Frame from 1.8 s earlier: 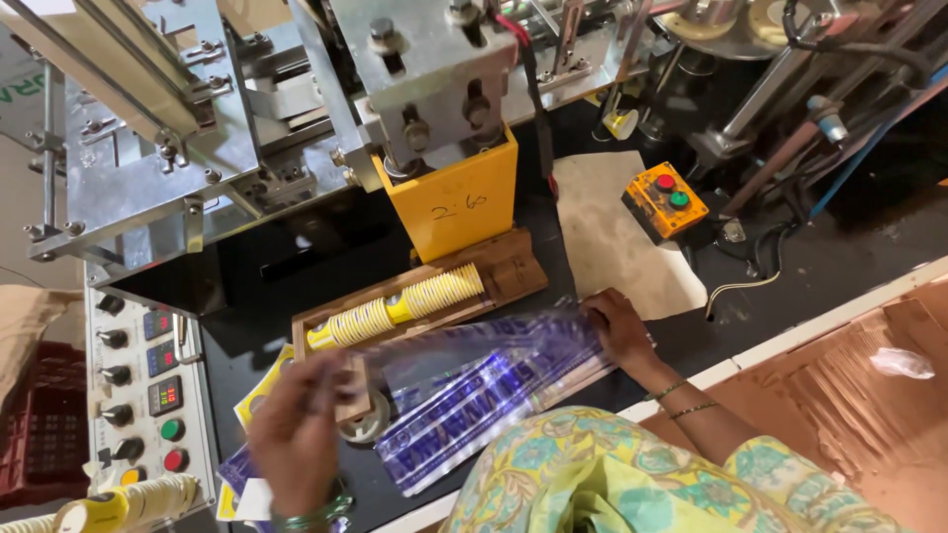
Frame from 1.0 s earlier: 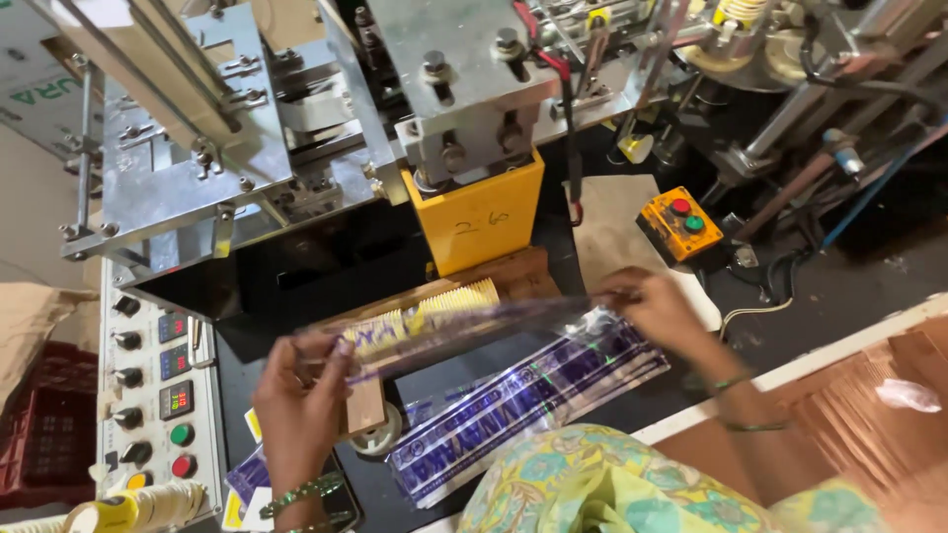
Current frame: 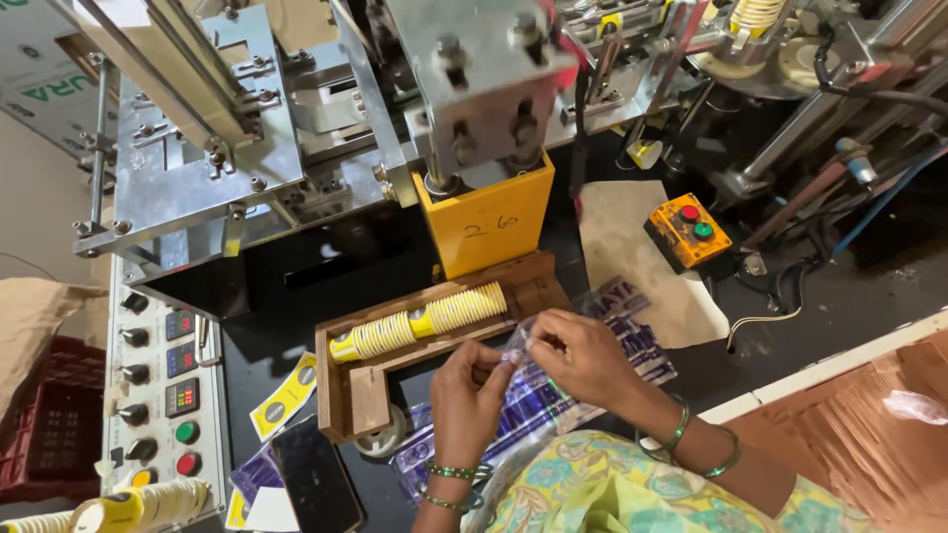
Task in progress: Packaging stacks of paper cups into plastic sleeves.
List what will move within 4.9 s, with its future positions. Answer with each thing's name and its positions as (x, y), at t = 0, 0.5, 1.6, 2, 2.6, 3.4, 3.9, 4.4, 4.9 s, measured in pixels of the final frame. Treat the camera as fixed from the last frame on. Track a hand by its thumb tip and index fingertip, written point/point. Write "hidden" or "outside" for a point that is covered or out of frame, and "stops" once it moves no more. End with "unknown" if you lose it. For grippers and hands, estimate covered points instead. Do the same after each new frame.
clear plastic sleeve with purple print: (570, 329) (532, 343) (501, 368) (478, 352) (508, 389) (489, 393) (489, 393) (460, 375) (504, 348)
left hand: (512, 360)/(498, 365) (465, 332)/(465, 341) (451, 368)/(447, 364) (420, 309)/(428, 296) (390, 396)/(389, 398) (384, 366)/(379, 382) (400, 361)/(396, 366) (372, 340)/(382, 332) (370, 370)/(363, 367)
right hand: (533, 345)/(540, 344) (507, 425)/(527, 419) (511, 300)/(506, 292) (514, 346)/(504, 345) (597, 328)/(597, 320) (488, 314)/(486, 301) (481, 318)/(485, 304) (527, 399)/(517, 374) (622, 306)/(617, 301)

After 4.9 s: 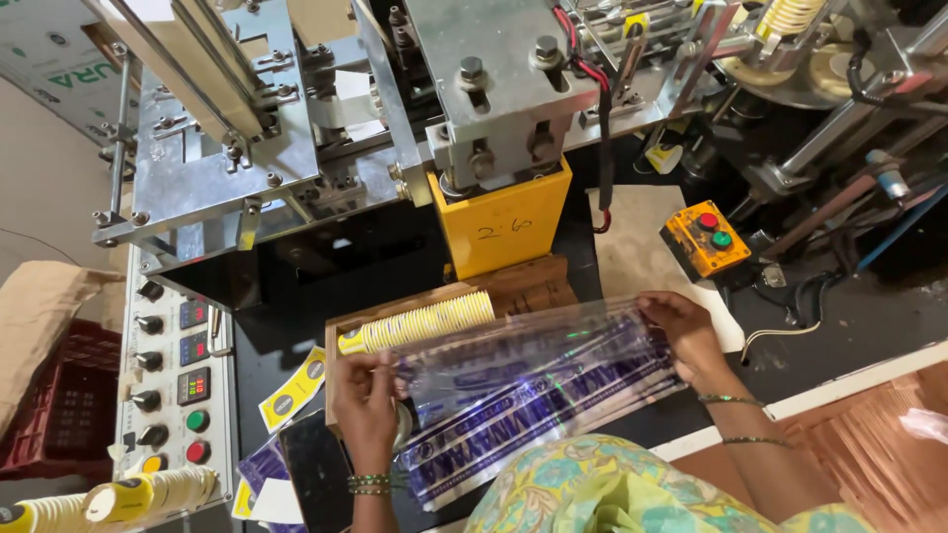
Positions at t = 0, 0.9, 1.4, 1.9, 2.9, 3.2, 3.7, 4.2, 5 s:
clear plastic sleeve with purple print: (518, 343) (542, 346) (543, 338) (531, 372) (533, 351) (531, 354) (532, 358) (525, 357) (545, 368)
short stack of yellow paper cups: (789, 18) (789, 18) (789, 18) (789, 18) outside outside outside outside (533, 295)
left hand: (385, 359)/(378, 355) (435, 412)/(427, 355) (429, 368)/(420, 342) (471, 375)/(469, 359) (454, 384)/(434, 362) (451, 385)/(431, 362) (453, 387)/(434, 364) (451, 383)/(433, 360) (474, 389)/(475, 354)
right hand: (640, 307)/(636, 303) (669, 282)/(665, 275) (666, 288)/(663, 284) (590, 316)/(590, 312) outside outside unknown

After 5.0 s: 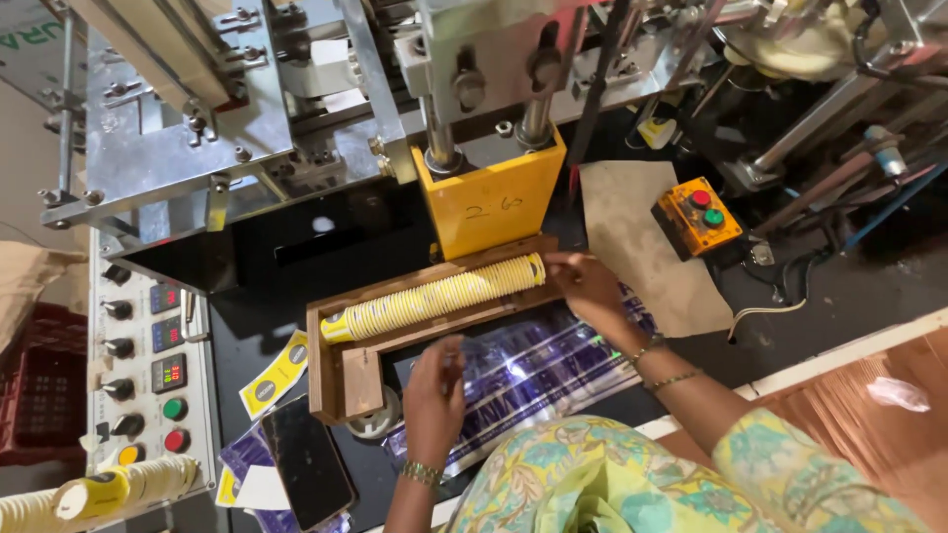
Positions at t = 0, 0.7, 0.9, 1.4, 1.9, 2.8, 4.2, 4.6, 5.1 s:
clear plastic sleeve with purple print: (526, 352) (526, 352) (526, 352) (526, 352) (526, 352) (459, 325) (458, 274) (501, 359) (490, 397)
long stack of yellow paper cups: (415, 302) (415, 302) (421, 305) (416, 306) (427, 311) (523, 349) (533, 388) (550, 409) (504, 413)
short stack of yellow paper cups: (518, 272) (520, 277) (519, 276) (528, 272) (554, 271) (546, 268) stops
left hand: (459, 373)/(459, 338) (495, 333)/(499, 322) (502, 342)/(504, 337) (463, 339)/(474, 326) (370, 350)/(371, 355) (441, 291)/(450, 278) (498, 321)/(502, 293) (565, 423)/(562, 404) (634, 430)/(639, 400)
right hand: (560, 264)/(556, 252) (530, 291)/(518, 258) (522, 296)/(516, 258) (537, 281)/(526, 260) (515, 294)/(515, 284) (493, 304)/(478, 223) (512, 363)/(496, 314) (650, 495)/(583, 411) (576, 394)/(565, 363)

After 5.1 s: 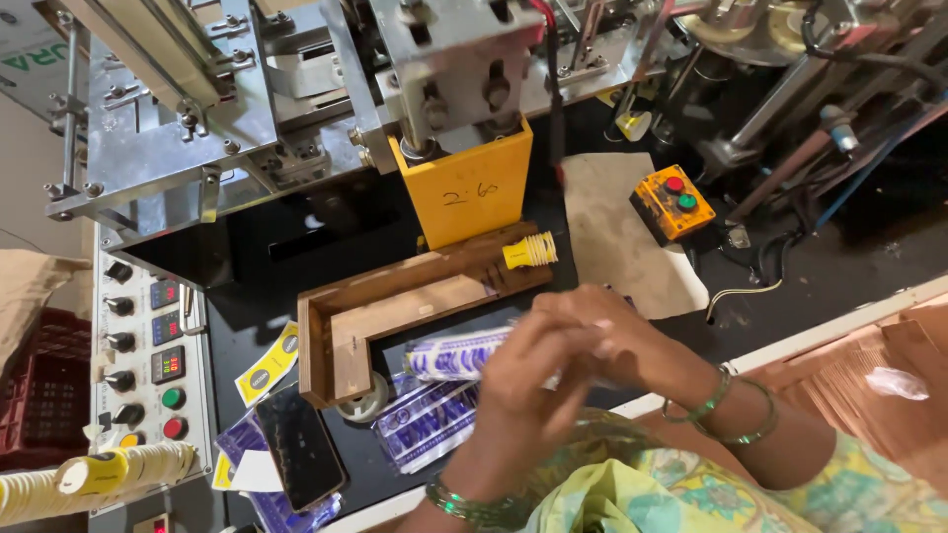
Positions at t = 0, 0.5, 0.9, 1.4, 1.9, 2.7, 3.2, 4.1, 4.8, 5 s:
clear plastic sleeve with purple print: (474, 355) (524, 347) (666, 421) (570, 337) (568, 374) (561, 426) (554, 416) (455, 381) (363, 494) outside
long stack of yellow paper cups: (481, 355) (532, 368) (678, 449) (585, 359) (588, 406) (579, 455) (568, 448) (456, 408) (361, 522) outside
left hand: (597, 364)/(599, 334) (557, 368)/(539, 305) (530, 360)/(532, 335) (531, 387)/(528, 377) (569, 400)/(554, 383) (545, 372)/(537, 364) (555, 393)/(556, 364) (507, 458)/(474, 455) (414, 525)/(397, 530) outside
right hand: (556, 356)/(546, 328) (557, 375)/(565, 390) (599, 306)/(577, 311) (568, 423)/(574, 418) (581, 360)/(576, 360) (566, 369)/(545, 356) (583, 305)/(575, 314) (510, 334)/(501, 316) (506, 379)/(492, 345) (498, 373)/(483, 340)

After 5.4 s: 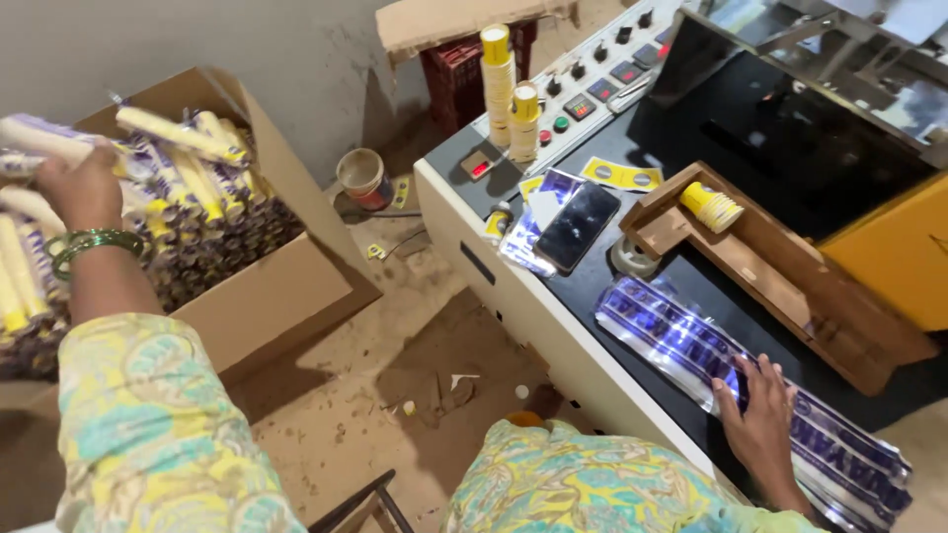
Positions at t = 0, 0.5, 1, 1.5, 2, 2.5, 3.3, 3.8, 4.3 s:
clear plastic sleeve with purple print: hidden (728, 374) (737, 380) (749, 393) (774, 325) (851, 385) (786, 408) (823, 427) (880, 449)
left hand: (114, 149)/(76, 139) (672, 374)/(698, 355) (711, 379)/(718, 374) (665, 312)/(673, 304) (697, 243)/(704, 233) (863, 360)/(908, 342) (679, 313)/(673, 314) (741, 372)/(707, 362) (790, 399)/(797, 392)
right hand: (716, 383)/(739, 356) (749, 418)/(778, 407) (740, 420)/(784, 406) (883, 475)/(890, 457) (867, 468)/(878, 463) (809, 406)/(906, 403) outside (803, 420)/(796, 412) (805, 407)/(801, 416)

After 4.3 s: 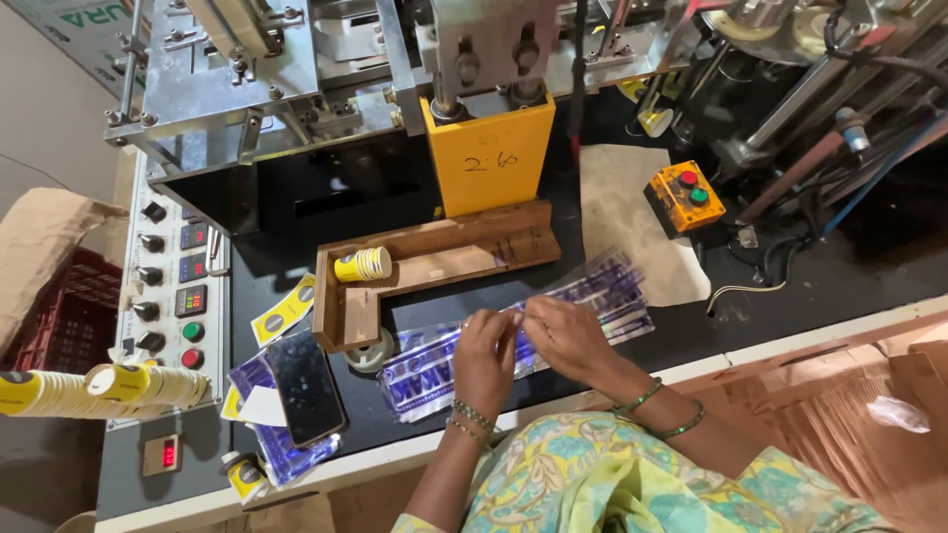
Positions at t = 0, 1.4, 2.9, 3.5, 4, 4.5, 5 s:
clear plastic sleeve with purple print: (570, 296) (486, 310) (514, 342) stops
left hand: (516, 326)/(515, 317) (431, 302)/(429, 300) (477, 414)/(466, 330) (473, 419)/(453, 331) (461, 411)/(451, 338) (477, 400)/(464, 333) (489, 370)/(470, 321)
right hand: (527, 317)/(534, 321) (552, 296)/(556, 270) (597, 356)/(556, 286) (596, 363)/(563, 295) (583, 368)/(555, 300) (575, 373)/(547, 299) (529, 361)/(511, 310)

